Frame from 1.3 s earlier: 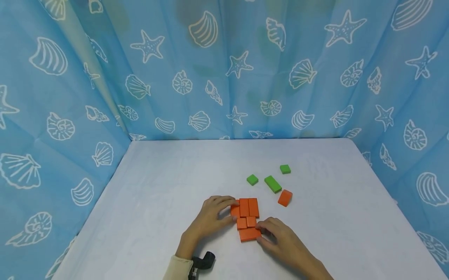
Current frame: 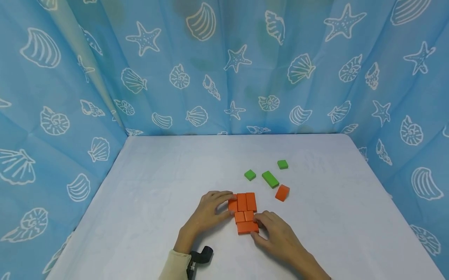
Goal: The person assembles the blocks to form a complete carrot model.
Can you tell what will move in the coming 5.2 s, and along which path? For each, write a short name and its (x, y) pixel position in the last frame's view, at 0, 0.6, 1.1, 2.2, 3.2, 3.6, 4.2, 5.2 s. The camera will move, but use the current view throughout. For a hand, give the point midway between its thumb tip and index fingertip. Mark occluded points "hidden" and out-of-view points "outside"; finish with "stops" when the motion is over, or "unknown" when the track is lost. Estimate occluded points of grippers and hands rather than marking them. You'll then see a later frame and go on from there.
orange triangular block: (282, 193) (282, 193) (283, 193) (277, 195) (270, 196) (271, 197) (273, 215) (255, 242)
right hand: (255, 223) (268, 205) (286, 187) (281, 196) (272, 194) (271, 195) (275, 213) (258, 239)

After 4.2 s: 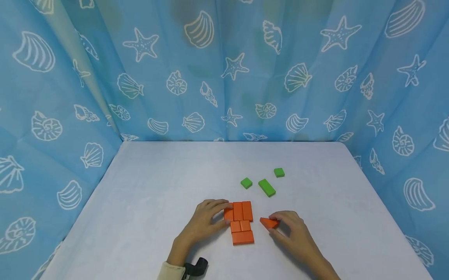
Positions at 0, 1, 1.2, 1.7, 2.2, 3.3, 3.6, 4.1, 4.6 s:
orange triangular block: (269, 223) (251, 251) (245, 248) stops
green rectangular block: (267, 187) (267, 187) (267, 187) (267, 187) (267, 187) (267, 186) (260, 196) (246, 192) (239, 193)
right hand: (271, 221) (254, 248) (249, 246) (246, 244) (259, 212) (272, 188) (266, 195) (251, 190) (244, 189)

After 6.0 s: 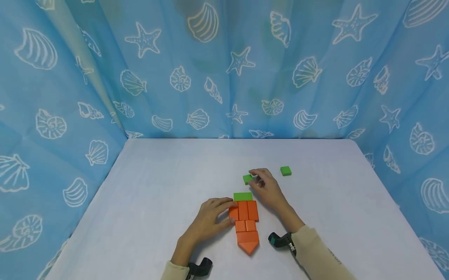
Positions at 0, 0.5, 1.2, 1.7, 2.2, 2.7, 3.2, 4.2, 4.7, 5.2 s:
small green square block: (248, 179) (245, 181) (249, 185) (252, 186) (252, 185) (247, 184) (243, 181) (231, 188) stops
right hand: (252, 175) (246, 175) (251, 180) (252, 180) (257, 182) (248, 178) (248, 182) (235, 185) (247, 172) (289, 164)

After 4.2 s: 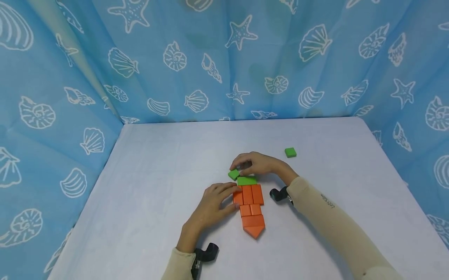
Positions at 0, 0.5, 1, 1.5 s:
right hand: (238, 171) (250, 158) (294, 147) (288, 153)

